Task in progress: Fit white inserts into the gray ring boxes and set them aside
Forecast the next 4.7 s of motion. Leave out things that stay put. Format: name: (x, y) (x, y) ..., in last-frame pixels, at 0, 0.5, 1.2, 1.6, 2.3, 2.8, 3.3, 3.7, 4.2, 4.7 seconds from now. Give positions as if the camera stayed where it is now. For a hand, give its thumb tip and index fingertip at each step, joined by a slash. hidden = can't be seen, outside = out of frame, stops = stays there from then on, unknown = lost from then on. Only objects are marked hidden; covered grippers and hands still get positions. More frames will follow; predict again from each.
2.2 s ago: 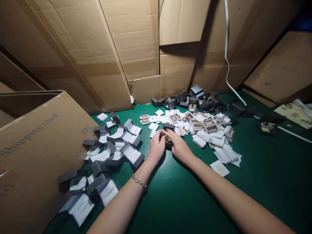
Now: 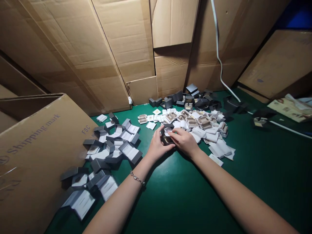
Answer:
gray ring box: (167, 135) (169, 135) (164, 134) (166, 136) (161, 135) (157, 133) (159, 134) (154, 132) (156, 134) (161, 134)
small flat white liner: (168, 131) (169, 138) (165, 133) (165, 135) (162, 134) (159, 134) (161, 135) (156, 133) (157, 135) (161, 135)
white ring cushion insert: hidden hidden hidden hidden hidden hidden hidden (172, 141) (171, 138) (177, 131)
left hand: (174, 145)/(164, 126) (174, 147)/(167, 126) (170, 138)/(160, 124) (164, 134)/(162, 127) (163, 136)/(164, 133) (157, 130)/(158, 129) (159, 130)/(159, 128) (153, 128)/(154, 128) (152, 129)/(154, 128) (159, 133)/(160, 128)
right hand: (171, 135)/(167, 135) (170, 139)/(168, 140) (168, 143)/(167, 143) (172, 145)/(167, 144) (167, 142)/(164, 146) (172, 138)/(172, 127) (190, 125)/(189, 126) (170, 146)/(166, 133) (174, 142)/(167, 130) (179, 136)/(175, 126)

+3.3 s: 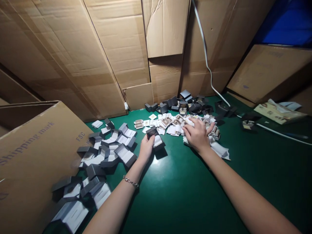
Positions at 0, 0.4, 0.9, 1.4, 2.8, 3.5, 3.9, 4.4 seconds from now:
gray ring box: (155, 138) (150, 137) (152, 139) (157, 139) (153, 137) (157, 136) (163, 138) (163, 145)
white ring cushion insert: hidden (168, 145) (167, 142) (172, 136) (175, 145) (164, 142) (166, 143) (167, 144)
left hand: (155, 135)/(155, 132) (149, 133)/(150, 133) (148, 134)/(150, 133) (155, 138)/(156, 133) (150, 135)/(149, 132) (154, 136)/(154, 133) (160, 138)/(159, 134) unknown
right hand: (184, 129)/(183, 130) (166, 151)/(162, 138) (170, 146)/(163, 135) (174, 140)/(170, 131) (179, 148)/(170, 139) (164, 145)/(162, 137) (165, 145)/(163, 137) (166, 147)/(166, 135)

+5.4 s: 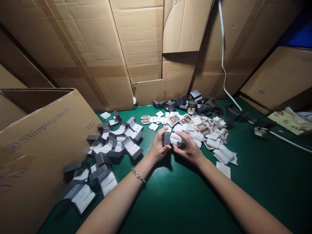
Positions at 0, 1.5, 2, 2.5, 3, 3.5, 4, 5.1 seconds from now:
white ring cushion insert: (176, 140) (169, 137) (168, 138) (172, 141) (169, 139) (170, 133) (172, 142) (174, 147)
left hand: (169, 147)/(168, 132) (156, 130)/(162, 128) (159, 129)/(163, 131) (162, 134)/(166, 134) (158, 131)/(164, 133) (164, 133)/(160, 129) (170, 135)/(168, 136) (176, 142)/(171, 137)
right hand: (176, 144)/(175, 133) (170, 145)/(171, 129) (172, 144)/(170, 134) (170, 146)/(171, 136) (171, 144)/(171, 136) (173, 139)/(174, 127) (178, 136)/(178, 128) (178, 137)/(178, 135)

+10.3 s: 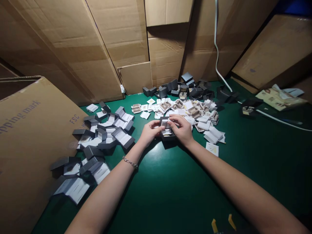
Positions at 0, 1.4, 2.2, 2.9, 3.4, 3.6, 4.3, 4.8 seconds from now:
gray ring box: (167, 129) (165, 133) (164, 132) (161, 122) (156, 124) (151, 123) (149, 123) (152, 123)
white ring cushion insert: (167, 132) (165, 135) (164, 135) (164, 122) (157, 126) (153, 124) (151, 124) (154, 126)
left hand: (166, 127)/(164, 123) (166, 124)/(164, 126) (167, 128)/(165, 125) (155, 118)/(155, 114) (156, 117)/(156, 118) (148, 116)/(150, 116) (149, 118)/(150, 118) (152, 122)/(151, 118)
right hand: (169, 122)/(168, 120) (166, 123)/(168, 123) (164, 126)/(167, 128) (168, 122)/(167, 119) (180, 121)/(179, 115) (179, 128)/(183, 121) (161, 133)/(162, 133) (162, 112)/(158, 107)

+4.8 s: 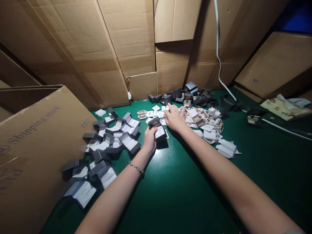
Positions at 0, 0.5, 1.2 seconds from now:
right hand: (167, 118)/(164, 113) (161, 115)/(159, 109) (166, 125)/(167, 117)

